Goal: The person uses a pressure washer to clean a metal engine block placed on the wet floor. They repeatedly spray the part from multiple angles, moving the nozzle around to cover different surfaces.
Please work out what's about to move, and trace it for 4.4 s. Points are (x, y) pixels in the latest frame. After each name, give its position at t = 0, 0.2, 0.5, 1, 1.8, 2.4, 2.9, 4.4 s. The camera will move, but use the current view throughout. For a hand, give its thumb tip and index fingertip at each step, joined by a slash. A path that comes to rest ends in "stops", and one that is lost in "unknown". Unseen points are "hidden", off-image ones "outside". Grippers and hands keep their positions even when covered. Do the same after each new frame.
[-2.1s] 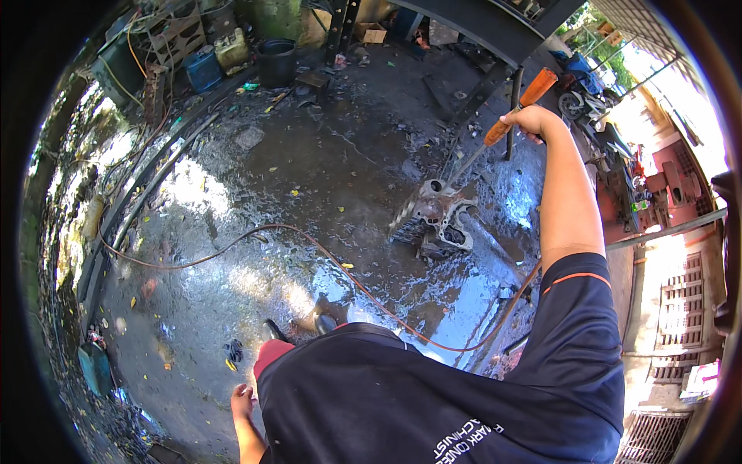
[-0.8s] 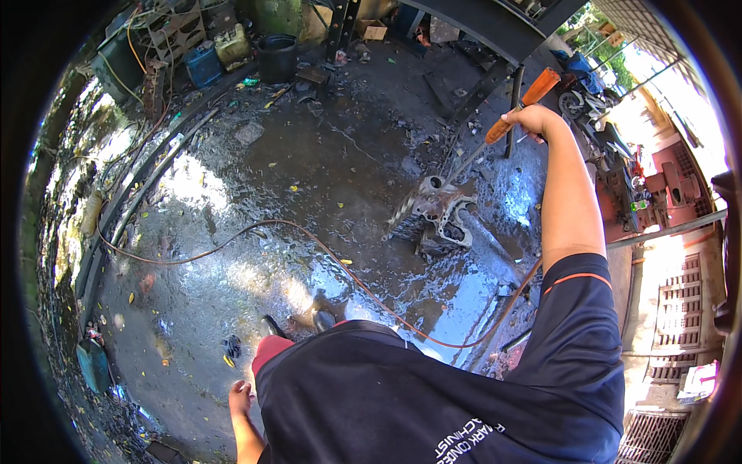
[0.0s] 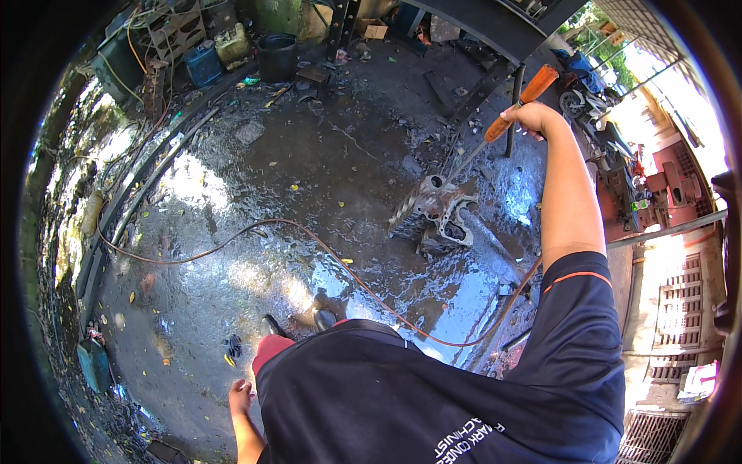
orange-handled pressure washer spray wand: (500, 125) (500, 127) (501, 130) (512, 139) (531, 172) (530, 178) (523, 183) (484, 155)
left hand: (248, 382)/(243, 378) (249, 382)/(243, 378) (248, 382)/(242, 377) (247, 381)/(242, 378) (240, 370)/(236, 366) (241, 376)/(237, 371) (223, 376)/(220, 371) (219, 379)/(216, 374)
right hand: (502, 115)/(519, 126) (503, 117)/(516, 124) (504, 119)/(518, 129) (517, 131)/(517, 134) (538, 168)/(537, 165) (540, 174)/(538, 173) (530, 178)/(530, 178) (481, 149)/(489, 155)

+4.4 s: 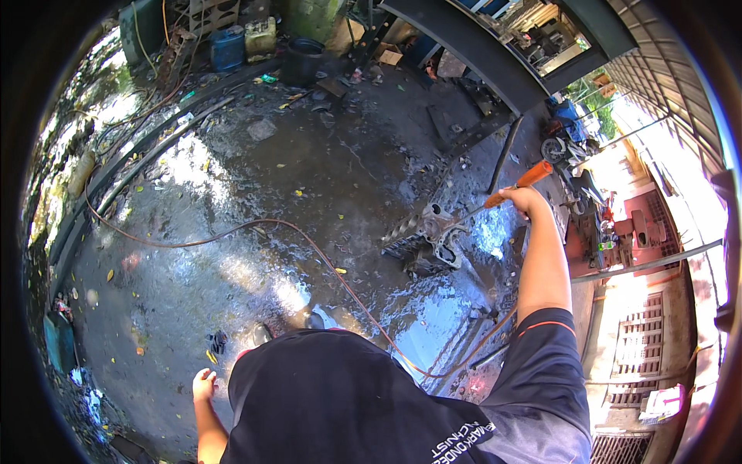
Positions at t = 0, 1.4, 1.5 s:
orange-handled pressure washer spray wand: (501, 196) (521, 216) (520, 216)
right hand: (500, 192)/(503, 196) (528, 212)/(527, 212) (528, 212)/(527, 211)

